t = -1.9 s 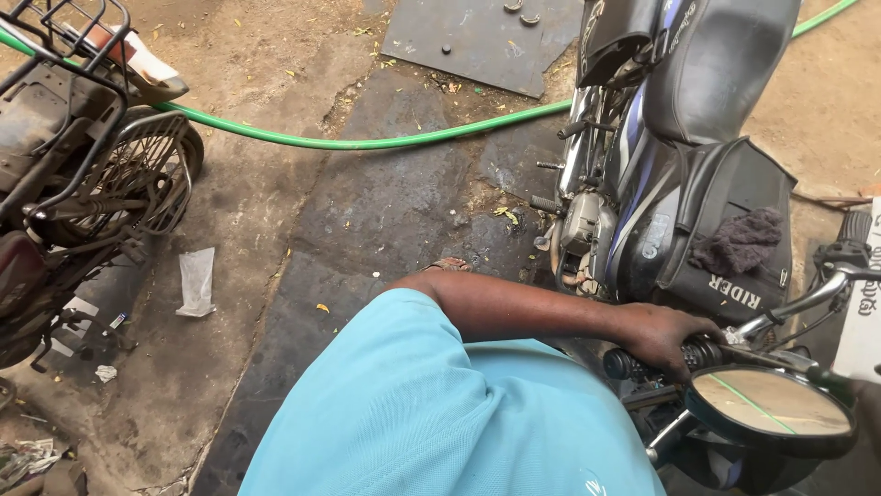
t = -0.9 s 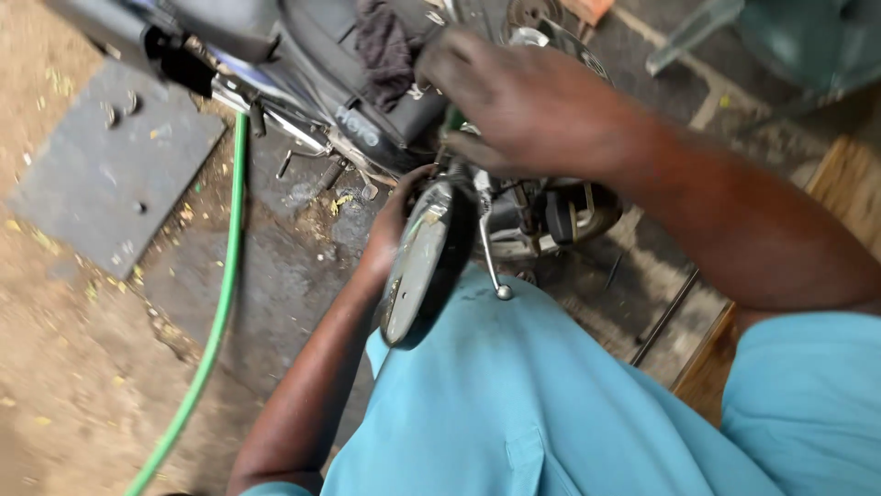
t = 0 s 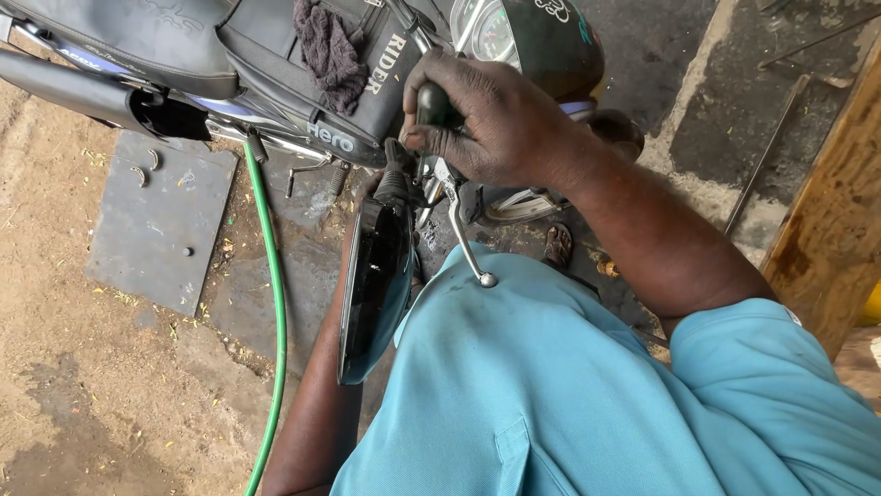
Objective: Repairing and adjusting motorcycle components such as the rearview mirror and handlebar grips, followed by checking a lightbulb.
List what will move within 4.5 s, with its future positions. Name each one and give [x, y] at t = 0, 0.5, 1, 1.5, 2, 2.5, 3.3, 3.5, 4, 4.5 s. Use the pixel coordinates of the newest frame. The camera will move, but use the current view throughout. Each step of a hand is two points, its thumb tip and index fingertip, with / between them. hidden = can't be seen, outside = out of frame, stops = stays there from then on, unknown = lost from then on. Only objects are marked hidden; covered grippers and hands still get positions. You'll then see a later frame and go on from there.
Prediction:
green-handled screwdriver: [431, 107] [417, 94] [337, 108] [405, 128] [413, 140] [426, 146] [421, 140] [417, 126] [422, 138] [566, 74]
black textured throttle grip: hidden hidden [370, 255] [387, 255] [410, 268] [403, 272] [405, 271] hidden hidden hidden
left hand: [398, 211]/[384, 174] [380, 209]/[366, 177] [391, 246]/[366, 178] [401, 231]/[376, 189] [424, 213]/[413, 192] [431, 194]/[396, 168] [434, 192]/[398, 158] [426, 189]/[393, 164] [435, 184]/[398, 163] [342, 168]/[316, 148]
right hand: [404, 147]/[413, 113] [382, 117]/[406, 84] [341, 109]/[348, 50] [387, 141]/[395, 76] [434, 137]/[387, 83] [426, 132]/[392, 89] [417, 131]/[404, 72] [405, 139]/[404, 61] [417, 155]/[393, 78] [614, 36]/[637, 38]

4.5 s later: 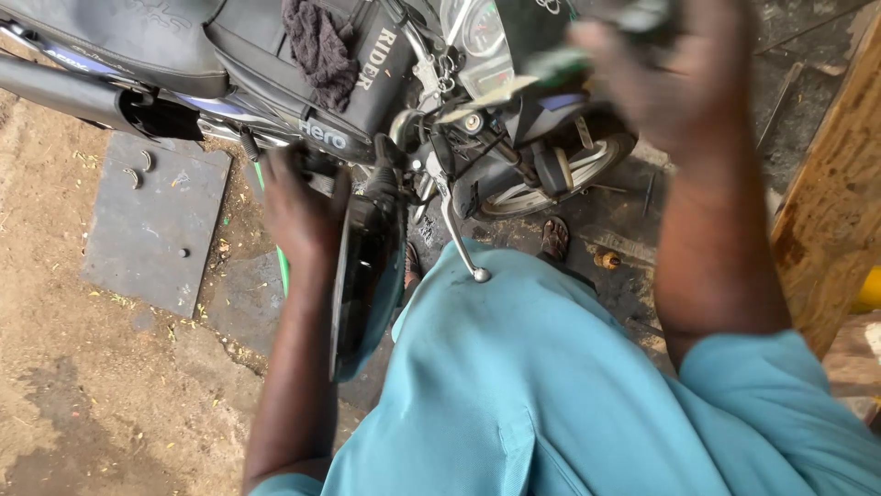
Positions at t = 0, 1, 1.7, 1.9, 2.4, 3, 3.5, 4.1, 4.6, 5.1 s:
green-handled screwdriver: [551, 69] [713, 154] [546, 124] [503, 173] hidden hidden hidden [439, 293] [438, 295] [433, 300]
black textured throttle grip: hidden hidden hidden [414, 257] [398, 238] [405, 237] [420, 255] [423, 247] [422, 240] [415, 234]
black throttle housing cap: [319, 176] [314, 65] [317, 50] stops
motorcycle handlebar with mirrors: [431, 83] [431, 83] [427, 88] [422, 87] [405, 93] [409, 81] [413, 59] [417, 57] [415, 56] [410, 63]
left hand: [330, 168]/[304, 148] [325, 83]/[266, 74] [414, 214]/[399, 162] [418, 207]/[408, 159] [408, 197]/[411, 153] [403, 206]/[432, 166] [382, 210]/[438, 191] [390, 189]/[404, 188] [395, 185]/[386, 173] [394, 181]/[385, 172]
right hand: [598, 29]/[620, 31] [702, 153]/[734, 134] [529, 124]/[529, 95] [490, 179]/[483, 160] [362, 297]/[403, 254] [378, 273]/[400, 234] [405, 271]/[426, 267] [412, 274]/[439, 268] stops

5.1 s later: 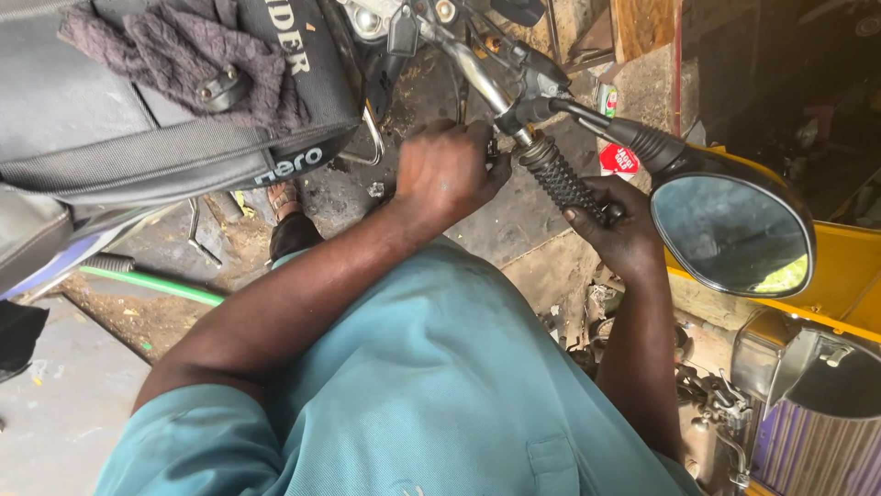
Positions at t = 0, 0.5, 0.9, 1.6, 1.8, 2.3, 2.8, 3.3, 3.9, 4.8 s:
green-handled screwdriver: [613, 212] [615, 208] [615, 208] hidden hidden hidden [340, 118] [325, 78] [270, 70] [243, 46]
black switch housing with cables: [491, 152] [494, 152] [496, 153] [448, 169] [416, 182] hidden hidden hidden hidden hidden
motorcycle handlebar with mirrors: [383, 11] [383, 10] [385, 10] outside stops
left hand: [502, 155]/[475, 155] [507, 152]/[481, 157] [503, 153]/[487, 156] [448, 196]/[446, 139] [402, 172]/[391, 120] unknown
right hand: [568, 212]/[580, 187] [578, 205]/[588, 187] [572, 207]/[583, 189] [612, 201]/[597, 198] [526, 234]/[515, 216] [397, 176]/[388, 159] [325, 96]/[315, 80] [325, 67]/[315, 49] [295, 99]/[286, 66] [267, 126]/[255, 67]

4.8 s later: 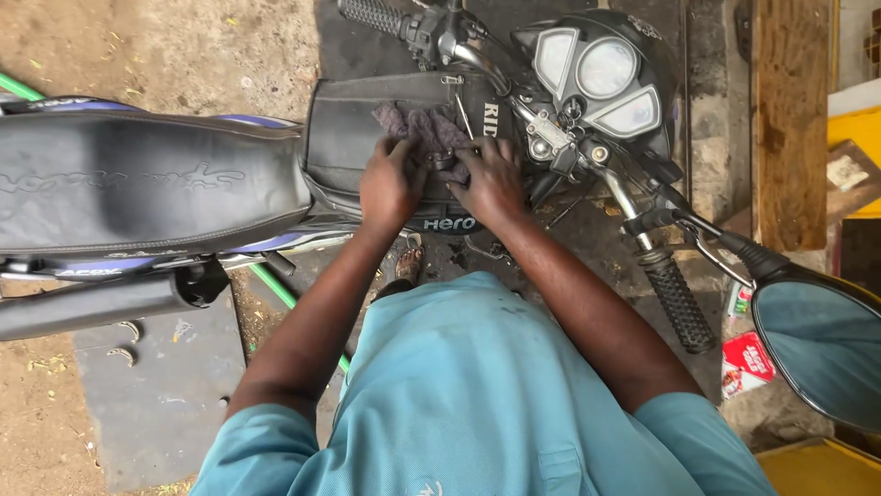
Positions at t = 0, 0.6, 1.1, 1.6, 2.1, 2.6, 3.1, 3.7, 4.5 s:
green-handled screwdriver: [469, 135] [493, 159] stops
purple-grey rag: [427, 138] [425, 146] [482, 158] [431, 141] [420, 123] [461, 39] [488, 114] [425, 136] [425, 136]
black throttle housing cap: [442, 161] [377, 141] [406, 149] hidden hidden hidden [425, 146] [549, 186] hidden
left hand: [425, 169]/[419, 139] [385, 150]/[371, 133] [411, 163]/[394, 144] [381, 55]/[464, 34] [408, 67]/[468, 51] [498, 45]/[481, 8] [504, 119]/[504, 74] [558, 202]/[551, 177] [596, 230]/[602, 221]
right hand: [450, 191]/[461, 154] [454, 156]/[457, 159] [526, 124]/[496, 127] [410, 191]/[428, 127] [412, 161]/[420, 126] [510, 81]/[491, 45] [581, 99]/[539, 81] [665, 299]/[697, 276] [690, 339]/[692, 326]

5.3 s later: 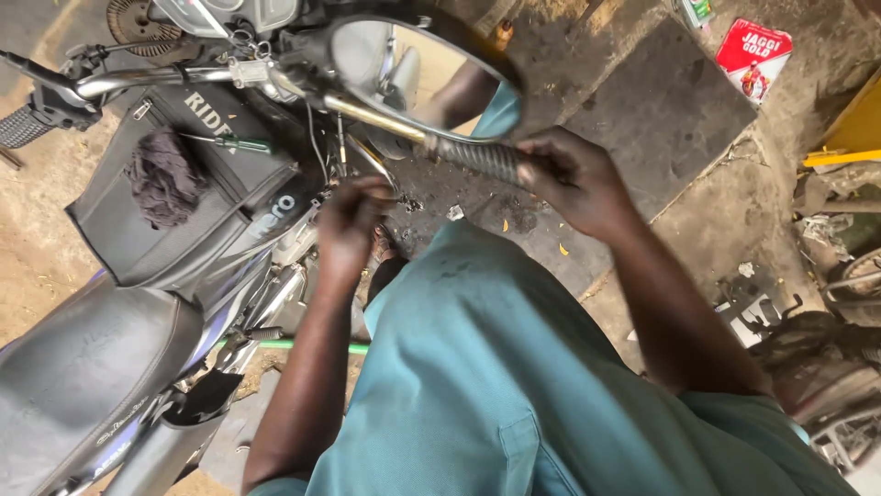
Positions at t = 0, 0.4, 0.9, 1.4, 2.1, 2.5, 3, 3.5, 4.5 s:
black textured throttle grip: [485, 158] [607, 205] [731, 254] [725, 241] [696, 241] [682, 239] [673, 244] [627, 244] [524, 171]
motorcycle handlebar with mirrors: [253, 73] [259, 84] [259, 84] [259, 84] [259, 84] [259, 84] [259, 84] [259, 84] [219, 69]
left hand: [370, 193]/[372, 182] [609, 234]/[609, 160] [715, 253]/[778, 223] [710, 251]/[766, 210] [684, 253]/[734, 211] [673, 252]/[715, 207] [657, 256]/[703, 212] [618, 251]/[655, 214] [487, 180]/[502, 176]
right hand: [527, 162]/[521, 148] [653, 209]/[635, 187] [743, 215]/[745, 201] [734, 211]/[730, 195] [703, 211]/[705, 199] [686, 210]/[689, 194] [684, 214]/[683, 200] [652, 211]/[646, 199] [528, 188]/[529, 158]

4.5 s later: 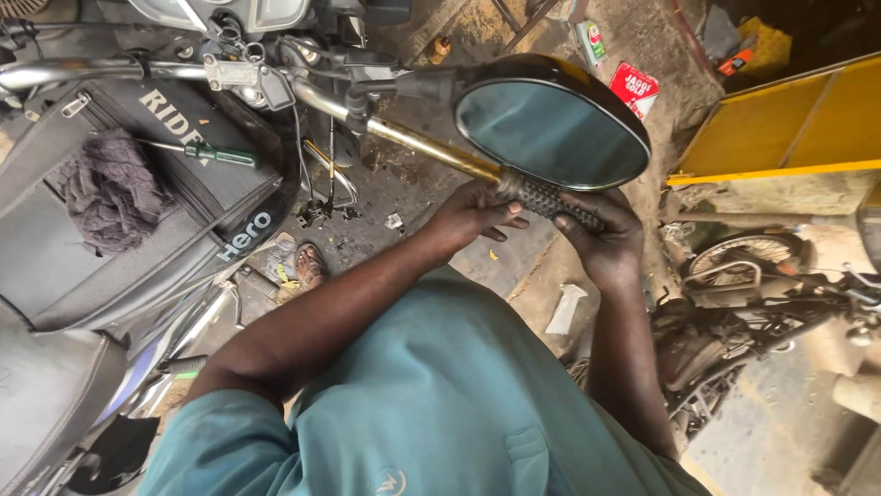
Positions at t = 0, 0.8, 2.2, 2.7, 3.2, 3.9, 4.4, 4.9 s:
black textured throttle grip: [551, 201] [466, 155] [462, 147] [479, 162] [468, 163] [470, 155] stops
black switch housing with cables: [321, 212] [305, 220] [372, 177] [388, 158] [374, 161] [373, 162] [386, 159] hidden
left hand: [516, 208]/[521, 203] [284, 214]/[267, 198] [389, 176]/[375, 161] [411, 162]/[402, 140] [398, 161]/[393, 146] [388, 155]/[390, 148] [381, 152]/[394, 139] [391, 164]/[392, 148]
right hand: [557, 217]/[565, 192] [528, 156]/[538, 132] [509, 166]/[497, 151] [532, 163]/[512, 166] [480, 197]/[506, 157] [490, 183]/[499, 150] stops

